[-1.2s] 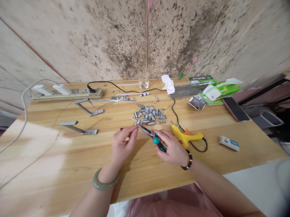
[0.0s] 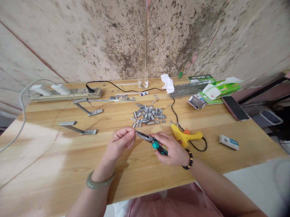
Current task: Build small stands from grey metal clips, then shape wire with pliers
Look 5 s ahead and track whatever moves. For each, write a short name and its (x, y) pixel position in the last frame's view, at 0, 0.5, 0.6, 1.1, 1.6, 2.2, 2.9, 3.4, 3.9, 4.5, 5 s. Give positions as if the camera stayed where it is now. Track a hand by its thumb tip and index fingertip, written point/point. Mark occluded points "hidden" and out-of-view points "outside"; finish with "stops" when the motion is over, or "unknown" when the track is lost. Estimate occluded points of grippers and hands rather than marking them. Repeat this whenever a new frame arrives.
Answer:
teal-handled needle-nose pliers: (154, 142) (155, 140) (154, 140) (154, 139) (154, 138) (154, 139) (156, 136) (156, 136) (155, 138) (153, 142) (153, 145)
small thin metal wire piece: (135, 131) (132, 127) (133, 127) (135, 124) (138, 125) (135, 128) (139, 123) (138, 123) (136, 124) (135, 125) (134, 128)
left hand: (133, 132)/(136, 136) (129, 128)/(133, 129) (129, 128)/(132, 128) (132, 130)/(135, 128) (135, 131)/(138, 128) (132, 129)/(136, 133) (136, 129)/(138, 126) (134, 129)/(137, 128) (133, 128)/(135, 130) (131, 126)/(133, 125) (131, 126)/(130, 123)
right hand: (157, 152)/(147, 137) (158, 148)/(149, 134) (158, 148)/(149, 133) (157, 148)/(149, 132) (157, 147)/(150, 131) (157, 147)/(149, 132) (158, 145)/(152, 130) (158, 145)/(151, 130) (157, 147)/(150, 133) (157, 155)/(147, 144) (157, 159)/(147, 147)

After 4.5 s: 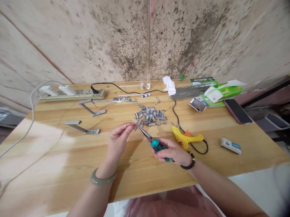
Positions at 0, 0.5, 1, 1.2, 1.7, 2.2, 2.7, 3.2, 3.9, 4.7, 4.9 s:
teal-handled needle-nose pliers: (154, 143) (153, 146) (152, 147) (152, 146) (152, 147) (152, 147) (154, 147) (153, 147) (152, 143) (152, 151) (152, 151)
small thin metal wire piece: (137, 125) (135, 128) (134, 129) (134, 129) (133, 130) (133, 130) (134, 129) (134, 129) (135, 128) (133, 133) (133, 134)
right hand: (157, 156)/(148, 144) (157, 160)/(148, 147) (156, 161)/(147, 147) (157, 161)/(147, 148) (156, 162)/(146, 148) (156, 161)/(147, 148) (163, 157)/(148, 148) (156, 160)/(147, 148) (154, 155)/(147, 141) (158, 165)/(146, 153) (158, 165)/(146, 153)

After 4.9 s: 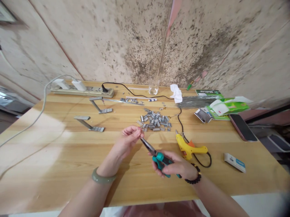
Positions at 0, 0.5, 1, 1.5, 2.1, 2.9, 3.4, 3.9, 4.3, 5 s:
teal-handled needle-nose pliers: (157, 157) (156, 155) (157, 156) (158, 155) (158, 155) (155, 150) (155, 151) (156, 152) stops
left hand: (140, 131)/(140, 132) (140, 131)/(139, 132) (136, 128)/(135, 128) (139, 130)/(138, 129) (139, 130)/(138, 129) (142, 129)/(141, 130) (136, 125)/(135, 124) (136, 127)/(136, 127) (139, 129)/(138, 128) (138, 131)/(137, 129)
right hand: (163, 172)/(151, 158) (159, 172)/(151, 157) (160, 173)/(151, 158) (160, 172)/(151, 157) (160, 171)/(151, 156) (160, 160)/(153, 142) (158, 162)/(152, 143) (158, 165)/(151, 145) (158, 164)/(152, 144) (158, 167)/(150, 148)

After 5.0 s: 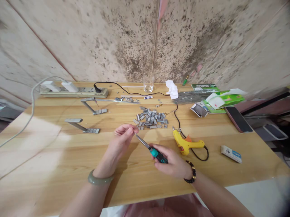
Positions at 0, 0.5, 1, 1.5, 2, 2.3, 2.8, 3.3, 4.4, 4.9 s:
right hand: (155, 165)/(146, 146) (157, 157)/(149, 140) (155, 162)/(147, 145) (157, 172)/(146, 156) (156, 169)/(147, 156) (156, 170)/(147, 157) (157, 169)/(147, 156) (154, 164)/(150, 158) (155, 158)/(149, 142) (155, 158)/(150, 141)

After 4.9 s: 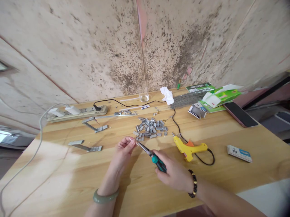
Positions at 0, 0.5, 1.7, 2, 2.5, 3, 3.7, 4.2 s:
small thin metal wire piece: (136, 142) (135, 145) (137, 145) (136, 144) (136, 144) (136, 146) stops
left hand: (135, 141)/(133, 141) (132, 143)/(130, 143) (134, 145)/(132, 146) (132, 143)/(131, 145) (131, 143)/(130, 146) (130, 143)/(130, 146) (130, 146)/(130, 150) (130, 146)/(130, 149)

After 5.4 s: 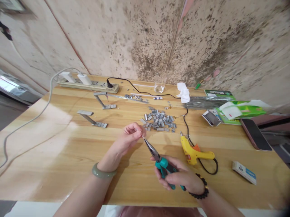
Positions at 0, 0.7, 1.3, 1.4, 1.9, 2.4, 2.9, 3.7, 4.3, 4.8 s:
teal-handled needle-nose pliers: (161, 163) (160, 160) (160, 153) (160, 153) (161, 150) (161, 151) (161, 163) (164, 164) (163, 160) (160, 155)
small thin metal wire piece: (143, 137) (144, 135) (145, 132) (145, 132) (145, 129) (143, 129) (143, 134) (144, 139) (144, 136) (145, 133)
left hand: (141, 132)/(140, 133) (142, 131)/(141, 132) (144, 128)/(142, 129) (144, 128)/(142, 129) (144, 128)/(141, 129) (141, 126)/(139, 127) (140, 130)/(137, 131) (141, 136)/(139, 134) (143, 132)/(140, 134) (145, 130)/(142, 131)
right hand: (165, 181)/(153, 163) (163, 177)/(152, 159) (159, 165)/(153, 150) (160, 164)/(154, 148) (163, 159)/(157, 142) (162, 162)/(156, 143) (170, 176)/(153, 164) (175, 173)/(153, 166) (169, 173)/(152, 160) (162, 168)/(157, 164)

